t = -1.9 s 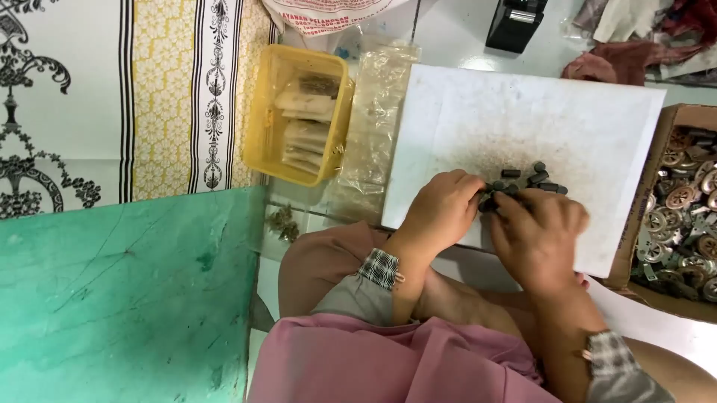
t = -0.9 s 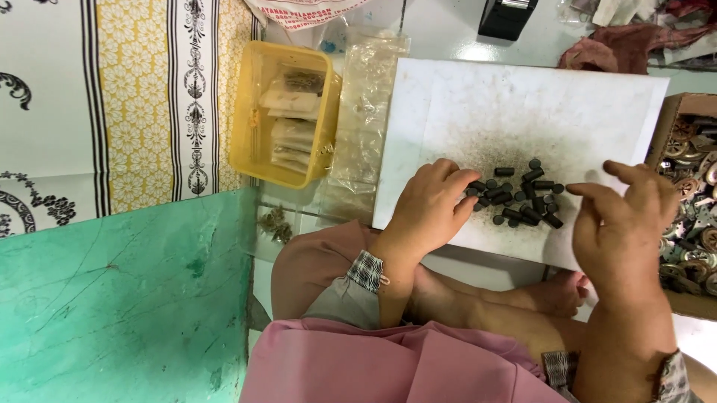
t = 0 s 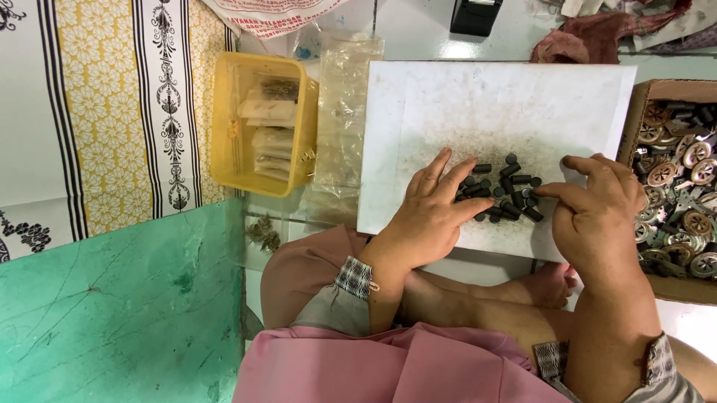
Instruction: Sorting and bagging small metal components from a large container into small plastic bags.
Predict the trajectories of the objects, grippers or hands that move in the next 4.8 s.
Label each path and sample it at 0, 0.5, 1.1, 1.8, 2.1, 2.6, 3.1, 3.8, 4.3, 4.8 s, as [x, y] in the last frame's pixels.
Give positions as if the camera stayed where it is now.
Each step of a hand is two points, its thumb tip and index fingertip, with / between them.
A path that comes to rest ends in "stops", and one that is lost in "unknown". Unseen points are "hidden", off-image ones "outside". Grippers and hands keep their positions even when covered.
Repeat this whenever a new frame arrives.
left hand: [453, 215]/[491, 204] [456, 217]/[491, 208] [456, 215]/[487, 206] [463, 206]/[483, 198] [468, 206]/[482, 196] [458, 199]/[469, 195] [455, 314]/[454, 306] [336, 269]/[334, 259] [336, 258]/[336, 252] [343, 256]/[340, 241]
right hand: [571, 197]/[540, 191] [561, 201]/[527, 190] [554, 202]/[530, 185] [553, 193]/[538, 179] [551, 190]/[538, 173] [580, 190]/[572, 179] [465, 280]/[467, 277] [426, 287]/[418, 283] [351, 168]/[360, 163] [331, 191]/[336, 189]

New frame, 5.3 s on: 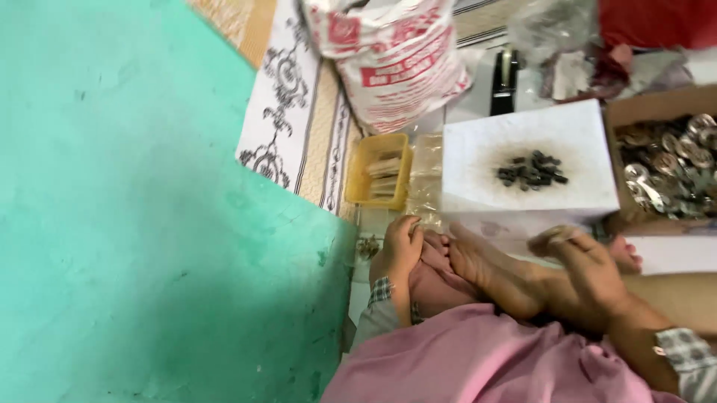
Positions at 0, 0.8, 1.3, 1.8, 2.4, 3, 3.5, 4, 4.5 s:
small clear plastic bag: [510, 233] [569, 250] [575, 216] [578, 225] [506, 271] [506, 294] [522, 268] [528, 248] [504, 245]
left hand: [418, 226]/[418, 217] [540, 233]/[548, 231] [500, 224]/[488, 205] [499, 244]/[490, 231] [472, 257]/[465, 251] [492, 285]/[481, 282] [522, 271]/[516, 269] [508, 258]/[516, 260] [492, 239]/[505, 223]
right hand: [550, 241]/[539, 245] [616, 237]/[605, 246] [655, 221]/[646, 224] [658, 212]/[663, 213] [548, 293]/[576, 297] [536, 293]/[544, 286] [528, 274]/[523, 272] [541, 240]/[537, 237] [558, 188]/[559, 184]

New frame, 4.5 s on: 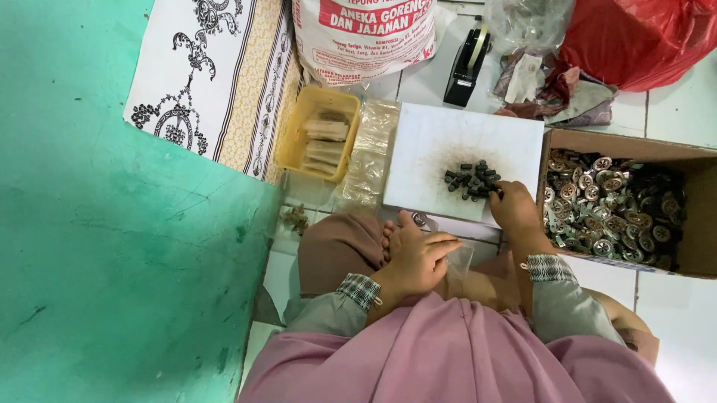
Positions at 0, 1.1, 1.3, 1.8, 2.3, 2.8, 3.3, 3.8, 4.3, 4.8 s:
small clear plastic bag: [457, 264] [454, 257] [460, 258] [469, 252] [458, 260] [456, 263] [458, 267] [458, 271] [462, 266] [463, 262]
right hand: [497, 190]/[498, 185] [495, 210]/[499, 200] [464, 258]/[463, 248] [505, 185]/[505, 179] [493, 184]/[495, 178] [491, 187]/[486, 180] [495, 188]/[493, 183] [491, 186]/[488, 179] [465, 262]/[460, 247] [489, 220]/[487, 216]

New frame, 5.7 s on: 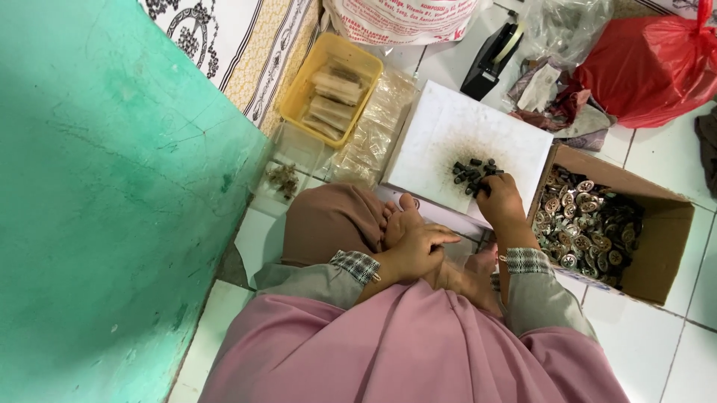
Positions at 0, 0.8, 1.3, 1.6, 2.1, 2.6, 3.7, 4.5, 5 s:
small clear plastic bag: [457, 253] [515, 270] [500, 266] [500, 273] [483, 270] hidden [468, 242] stops
left hand: [439, 247]/[461, 237] [489, 264]/[515, 266] [480, 257]/[508, 247] [482, 261]/[510, 252] [487, 256]/[499, 246] [486, 247]/[499, 235] [446, 236]/[468, 223] [440, 238]/[463, 225] [440, 242]/[459, 229]
right hand: [481, 191]/[483, 183] [493, 210]/[494, 205] [493, 211]/[494, 211] [496, 213]/[498, 211] [497, 261]/[499, 255] [494, 264]/[495, 257] [494, 178]/[489, 173] [488, 175]/[486, 169] [497, 176]/[501, 167]

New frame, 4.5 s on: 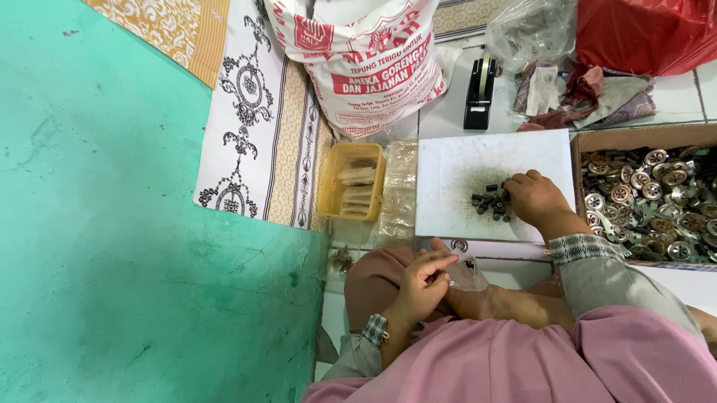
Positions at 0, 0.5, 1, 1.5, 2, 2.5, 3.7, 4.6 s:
small clear plastic bag: [467, 273] [471, 274] [484, 283] [480, 278] [472, 254] [474, 272] [467, 267] [461, 270]
left hand: [447, 275]/[458, 257] [448, 278]/[458, 261] [477, 278]/[493, 262] [469, 274]/[482, 259] [445, 258]/[459, 243] [458, 275]/[471, 259] [454, 269]/[464, 253] [460, 263]/[467, 248]
right hand: [514, 193]/[510, 188] [509, 194]/[510, 185] [489, 284]/[485, 286] [494, 282]/[490, 279] [532, 222]/[533, 218] [502, 214]/[501, 207] [483, 226]/[481, 218] [461, 264]/[453, 258]

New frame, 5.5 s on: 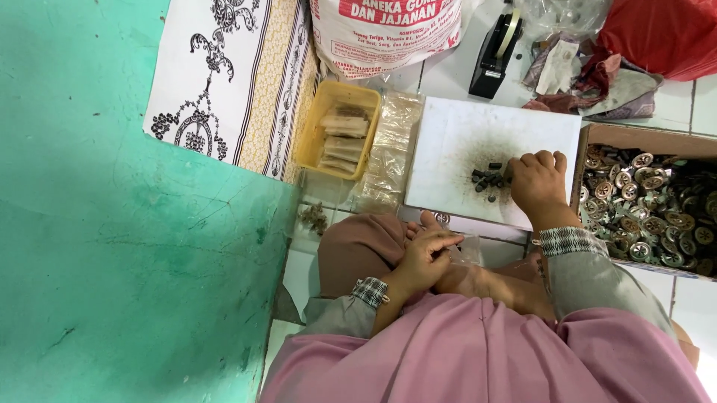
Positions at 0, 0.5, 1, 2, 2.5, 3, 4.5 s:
small clear plastic bag: [466, 251] [469, 257] [472, 262] [475, 270] stops
left hand: [447, 253]/[461, 237] [454, 255]/[470, 241] [456, 261]/[472, 247] [460, 271]/[478, 255] stops
right hand: [518, 168]/[515, 168] [489, 198]/[498, 189] [491, 202]/[494, 194] [505, 204]/[501, 204] [506, 204]/[499, 206] [507, 206]/[502, 203] [507, 206]/[504, 210]

